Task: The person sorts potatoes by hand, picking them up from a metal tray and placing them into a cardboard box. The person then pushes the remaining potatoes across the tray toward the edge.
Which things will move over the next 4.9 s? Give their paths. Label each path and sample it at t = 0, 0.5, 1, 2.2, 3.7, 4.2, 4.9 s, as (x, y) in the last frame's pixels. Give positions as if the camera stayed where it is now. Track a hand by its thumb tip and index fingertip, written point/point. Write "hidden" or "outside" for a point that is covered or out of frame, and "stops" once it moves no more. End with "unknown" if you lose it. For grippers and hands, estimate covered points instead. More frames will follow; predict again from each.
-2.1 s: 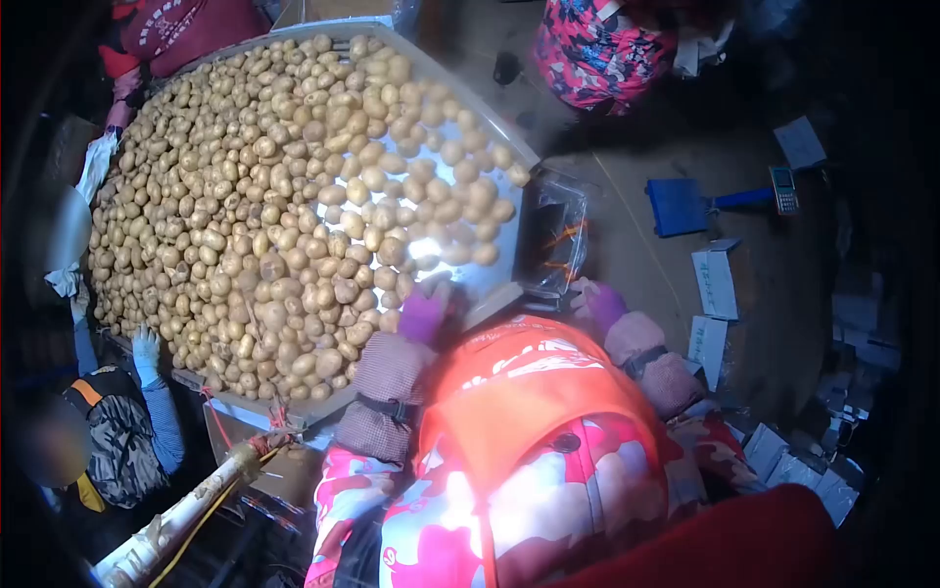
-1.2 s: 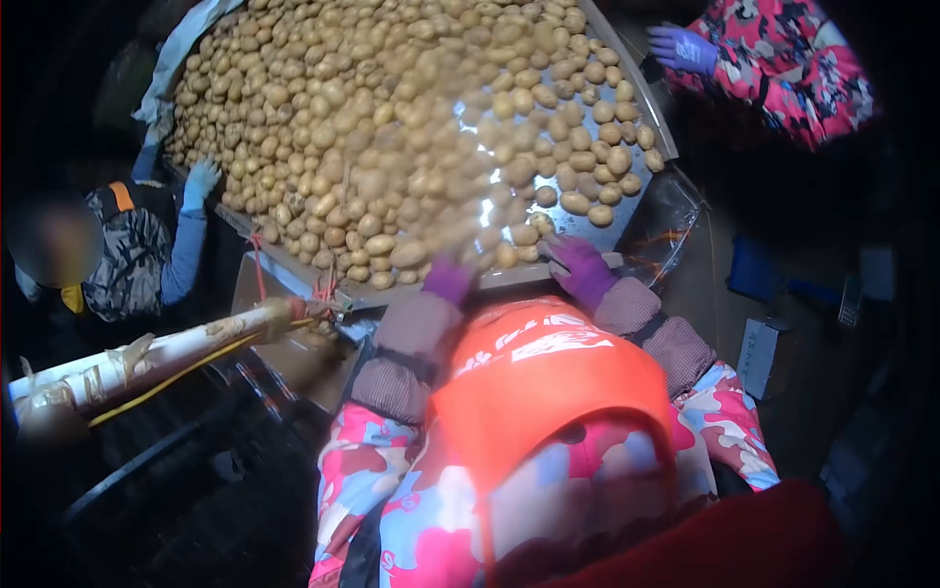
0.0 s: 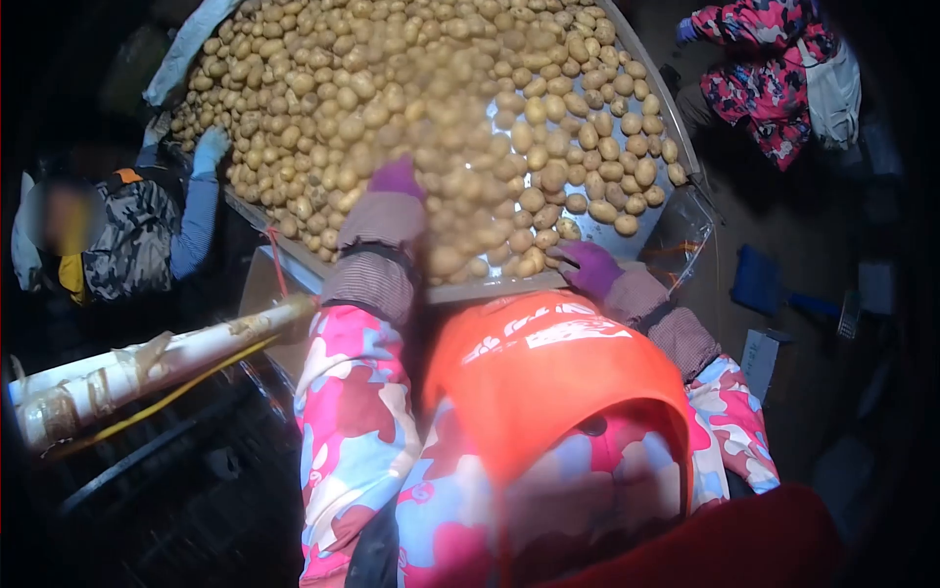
round yellow potato: hidden (389, 255) (418, 351) (308, 448) hidden hidden hidden
left hand: (420, 181)/(406, 154) (362, 265)/(369, 233) (388, 334)/(401, 315) (286, 455)/(281, 438) (413, 272)/(398, 254) (381, 160)/(363, 166) (425, 219)/(405, 201)
right hand: (563, 272)/(553, 251) (461, 275)/(450, 270) (427, 289)/(419, 270) (442, 315)/(415, 298) (474, 298)/(456, 286) (575, 267)/(565, 246) (582, 245)/(569, 226)

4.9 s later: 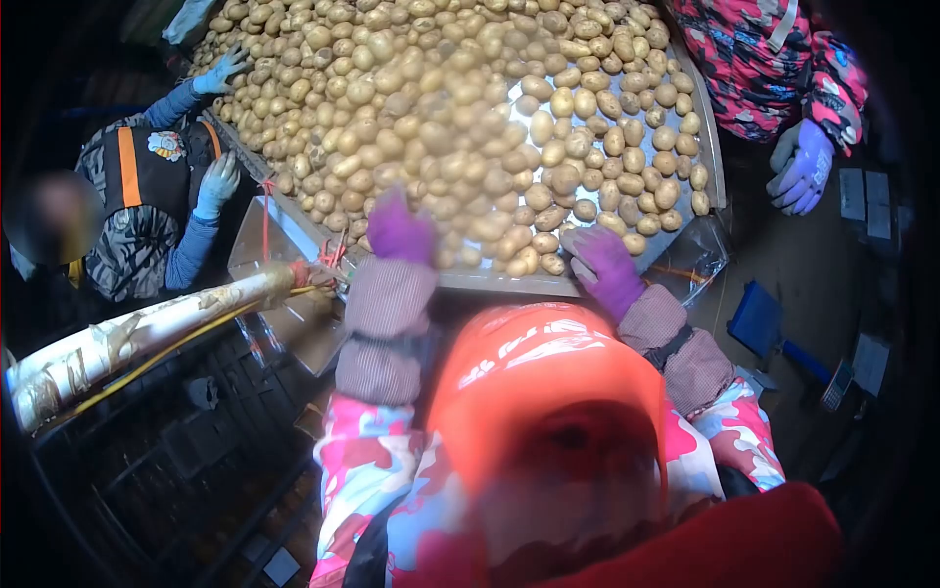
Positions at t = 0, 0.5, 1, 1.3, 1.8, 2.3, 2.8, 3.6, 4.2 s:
round yellow potato: hidden hidden hidden hidden hidden hidden hidden (435, 277) (372, 333)
loose spread of potatoes: (617, 165) (617, 165) (618, 161) (630, 174) (641, 189) (609, 158) (606, 140) (591, 143) (547, 138)
left hand: (419, 202)/(400, 180) (430, 164)/(414, 152) (440, 325)/(439, 319) (514, 277)/(512, 262) (562, 215)/(552, 186) (445, 273)/(432, 256) (452, 272)/(440, 251) (416, 270)/(430, 238) (375, 349)/(349, 302)
right hand: (579, 261)/(569, 239) (610, 263)/(602, 241) (638, 206)/(638, 183) (633, 249)/(633, 218) (592, 253)/(590, 222) (596, 195)/(600, 181) (549, 189)/(553, 161) (518, 207)/(506, 181) (410, 181)/(397, 155)

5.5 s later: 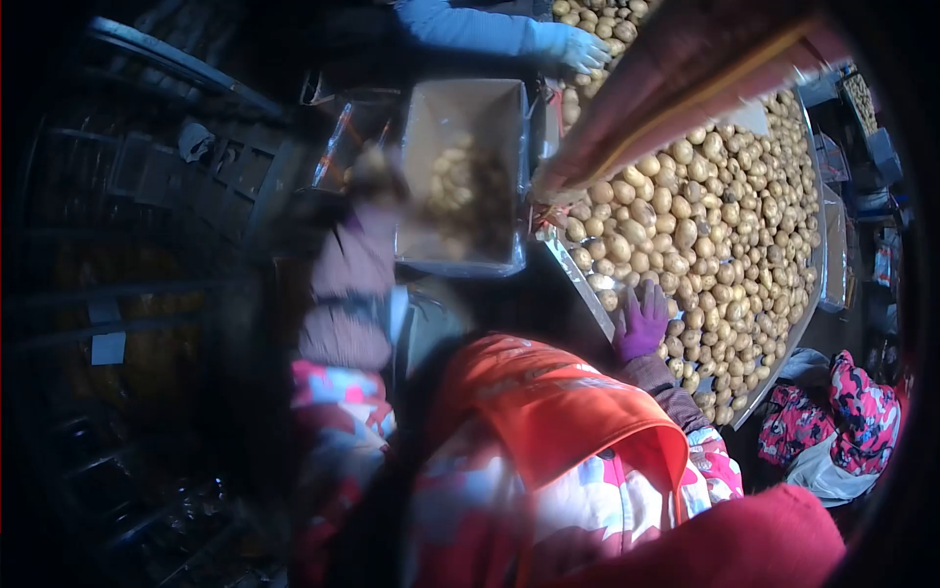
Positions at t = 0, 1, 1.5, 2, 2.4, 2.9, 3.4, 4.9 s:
round yellow potato: (376, 176) (405, 249) (335, 280) hidden hidden hidden hidden hidden
loose spread of potatoes: (712, 323) (712, 323) (712, 323) (712, 323) (712, 323) (710, 369) (696, 357) (718, 348)
left hand: (396, 163)/(391, 156) (371, 228)/(420, 204) (305, 263)/(338, 251) (361, 272)/(368, 267) (632, 315)/(628, 308) (648, 308)/(638, 311) stops
right hand: (624, 314)/(630, 287) (622, 322)/(628, 293) (621, 322)/(627, 294) (622, 324)/(631, 297) (648, 345)/(662, 328) (704, 400)/(710, 394) (706, 394)/(724, 380) (694, 373)/(703, 360)

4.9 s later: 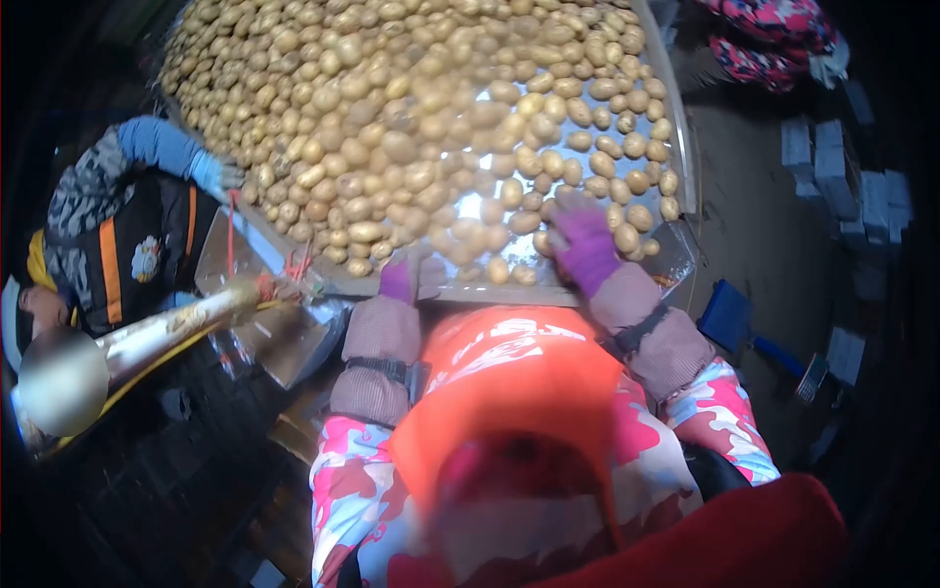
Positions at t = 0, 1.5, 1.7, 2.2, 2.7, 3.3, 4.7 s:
loose spread of potatoes: (587, 162) (584, 188) (598, 192) (598, 180) (574, 173) (586, 183) (561, 126)
left hand: (423, 245)/(434, 250) (384, 314)/(389, 300) (435, 270)/(434, 251) (429, 252)/(436, 247) (428, 250)/(433, 247) (427, 249)/(434, 246) (485, 268)/(472, 237)
right hand: (554, 238)/(551, 215) (533, 280)/(526, 247) (568, 282)/(572, 254) (537, 256)/(531, 232) (622, 138)/(633, 114) (609, 248)/(615, 224) (512, 142)/(509, 129)

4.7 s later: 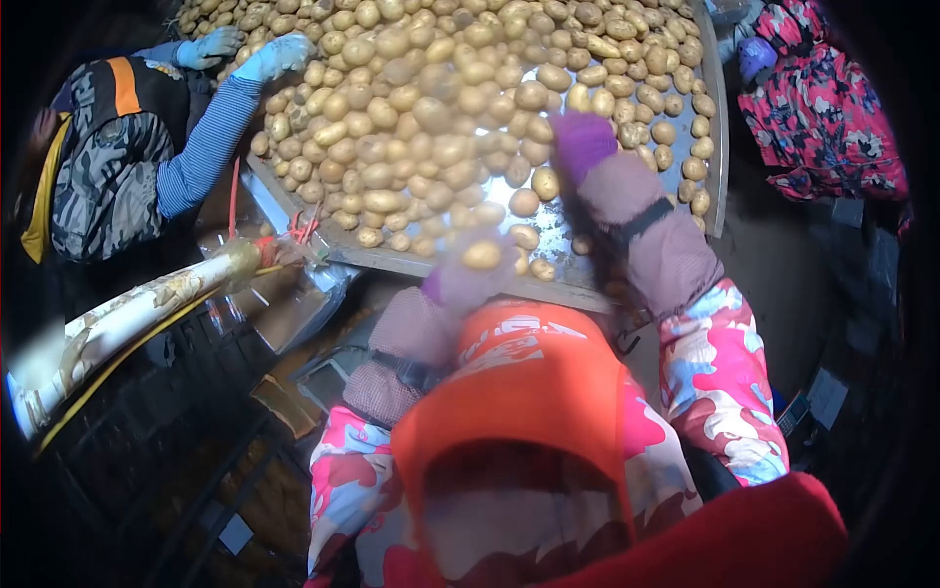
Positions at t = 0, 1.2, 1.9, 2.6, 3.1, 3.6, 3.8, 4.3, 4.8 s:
handful of small potatoes: (482, 254) (418, 284) hidden hidden hidden hidden hidden hidden hidden
pair of large potatoes: hidden hidden (368, 233) (335, 285) (299, 316) (171, 363) (190, 344) (188, 372) (270, 402)
loose spread of potatoes: (609, 125) (616, 181) stops
left hand: (512, 263)/(502, 227) (379, 260)/(418, 243) (332, 275)/(351, 259) (307, 264)/(342, 238) (279, 311)/(293, 279) (178, 366)/(179, 356) (185, 371)/(190, 357) (182, 378)/(193, 359) (249, 378)/(256, 349)
right hand: (555, 131)/(554, 117) (415, 155)/(397, 124) (365, 212)/(362, 176) (337, 241)/(329, 211) (423, 273)/(405, 243) (405, 301)/(384, 273) (403, 304)/(387, 273) (407, 299)/(378, 276) (256, 384)/(241, 354)

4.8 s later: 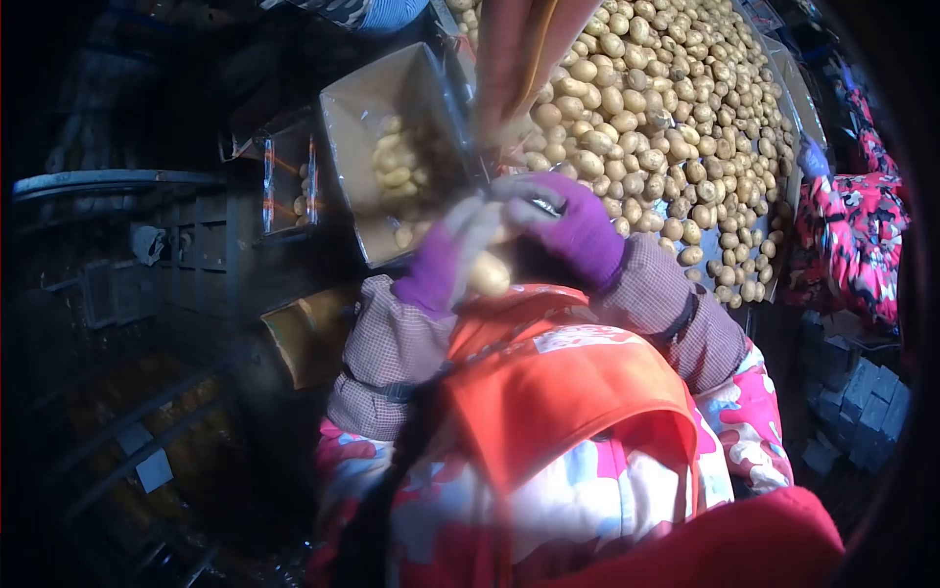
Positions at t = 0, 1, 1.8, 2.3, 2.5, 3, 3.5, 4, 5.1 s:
pair of large potatoes: (489, 262) (311, 205) hidden hidden hidden hidden hidden hidden hidden
pair of small potatoes: hidden hidden hidden hidden hidden hidden hidden (682, 248) (534, 218)
loose spread of potatoes: (720, 235) (720, 235) (720, 235) (720, 225) (716, 229) (716, 217) (697, 217) (731, 207) (707, 206)
left hand: (483, 219)/(491, 199) (285, 165)/(295, 159) (643, 225)/(633, 234) (633, 206)/(625, 220) (628, 203)/(622, 220) (624, 203)/(622, 222) (619, 202)/(620, 221) (692, 244)/(691, 242) (519, 193)/(546, 190)
right hand: (521, 221)/(508, 183) (614, 249)/(611, 232) (698, 305)/(707, 292) (724, 261)/(736, 249) (745, 247)/(745, 241) (727, 231)/(728, 217) (743, 203)/(747, 202) (719, 221)/(715, 209) (714, 188)/(717, 173)

